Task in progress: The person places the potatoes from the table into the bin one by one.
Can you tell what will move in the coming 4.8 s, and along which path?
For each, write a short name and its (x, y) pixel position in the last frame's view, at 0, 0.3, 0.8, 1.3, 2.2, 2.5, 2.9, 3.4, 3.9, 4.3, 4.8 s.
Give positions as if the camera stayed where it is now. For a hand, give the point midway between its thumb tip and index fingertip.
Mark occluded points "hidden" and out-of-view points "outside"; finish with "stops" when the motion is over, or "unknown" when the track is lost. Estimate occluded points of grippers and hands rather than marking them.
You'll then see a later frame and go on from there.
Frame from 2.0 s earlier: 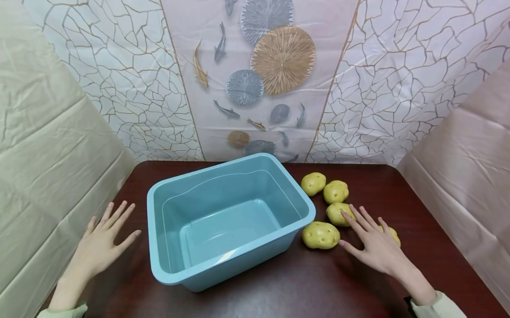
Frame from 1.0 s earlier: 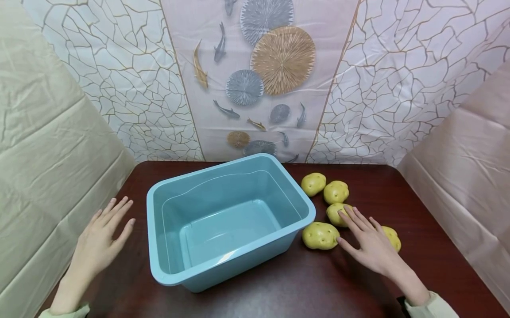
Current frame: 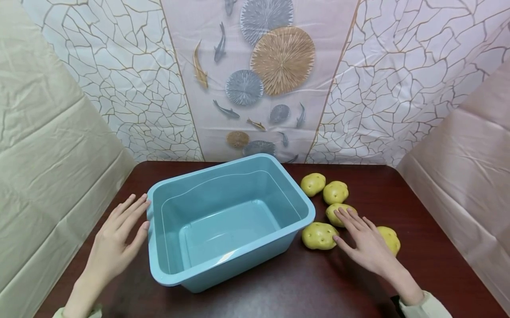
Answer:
left hand: (156, 212) (166, 217) (176, 227) (190, 242) (201, 248) stops
right hand: (337, 223) (334, 224) (329, 225) (326, 225) (320, 228) (318, 230) (316, 232) stops

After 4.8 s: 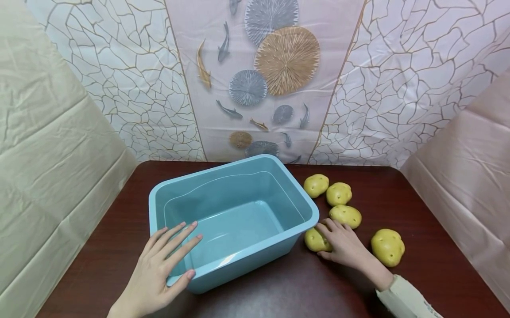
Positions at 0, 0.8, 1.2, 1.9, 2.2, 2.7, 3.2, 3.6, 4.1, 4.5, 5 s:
yellow potato: (323, 238) (323, 238) (327, 236) (331, 233) (333, 230) (337, 225) (340, 222) (343, 219) (347, 214) (349, 211) (347, 208)
right hand: (320, 238) (321, 236) (324, 235) (329, 231) (331, 228) (336, 222) (337, 218) (341, 214) (346, 210) (347, 207) (345, 204)

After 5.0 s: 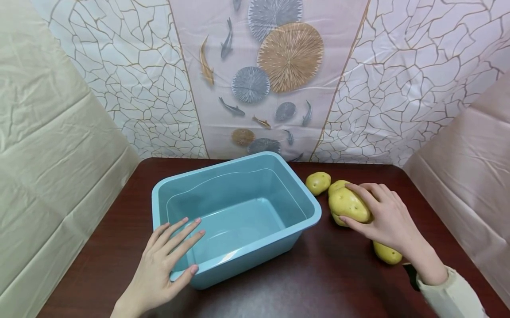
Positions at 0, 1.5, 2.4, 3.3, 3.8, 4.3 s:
yellow potato: (350, 206) (335, 194) (317, 195) (304, 191) (297, 189) (291, 187)
right hand: (348, 201) (332, 190) (313, 193) (299, 191) (293, 189) (286, 188)

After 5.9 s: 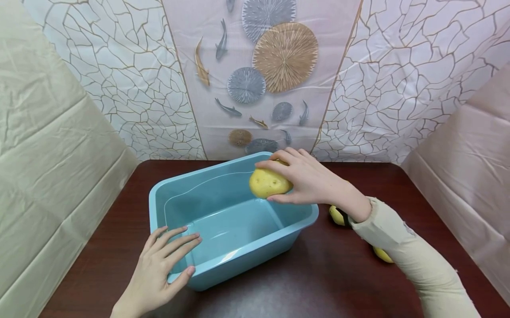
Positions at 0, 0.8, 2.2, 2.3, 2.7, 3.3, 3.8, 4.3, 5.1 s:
yellow potato: (271, 181) (263, 183) (257, 184) (257, 184) (245, 222) stops
right hand: (268, 184) (259, 185) (254, 187) (254, 187) (253, 185) (258, 186) (264, 187) (271, 187) (282, 188)

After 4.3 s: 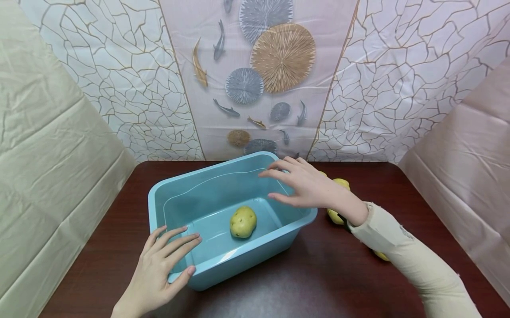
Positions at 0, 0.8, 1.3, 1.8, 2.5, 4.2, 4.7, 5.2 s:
right hand: (269, 187) (280, 188) (289, 189) (299, 192) (311, 196) (329, 196) (332, 194) (334, 196)

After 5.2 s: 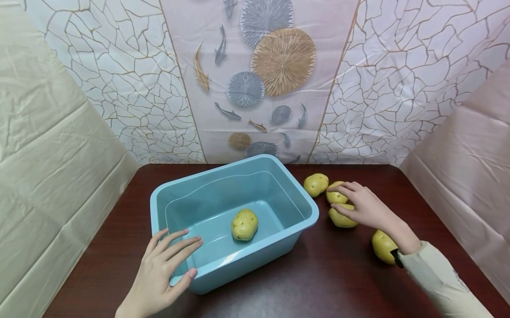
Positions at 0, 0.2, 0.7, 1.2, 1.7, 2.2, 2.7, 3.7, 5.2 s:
right hand: (335, 198) (335, 199) (335, 204) (339, 208) (340, 210) (341, 212) (341, 214) (342, 215) (341, 223)

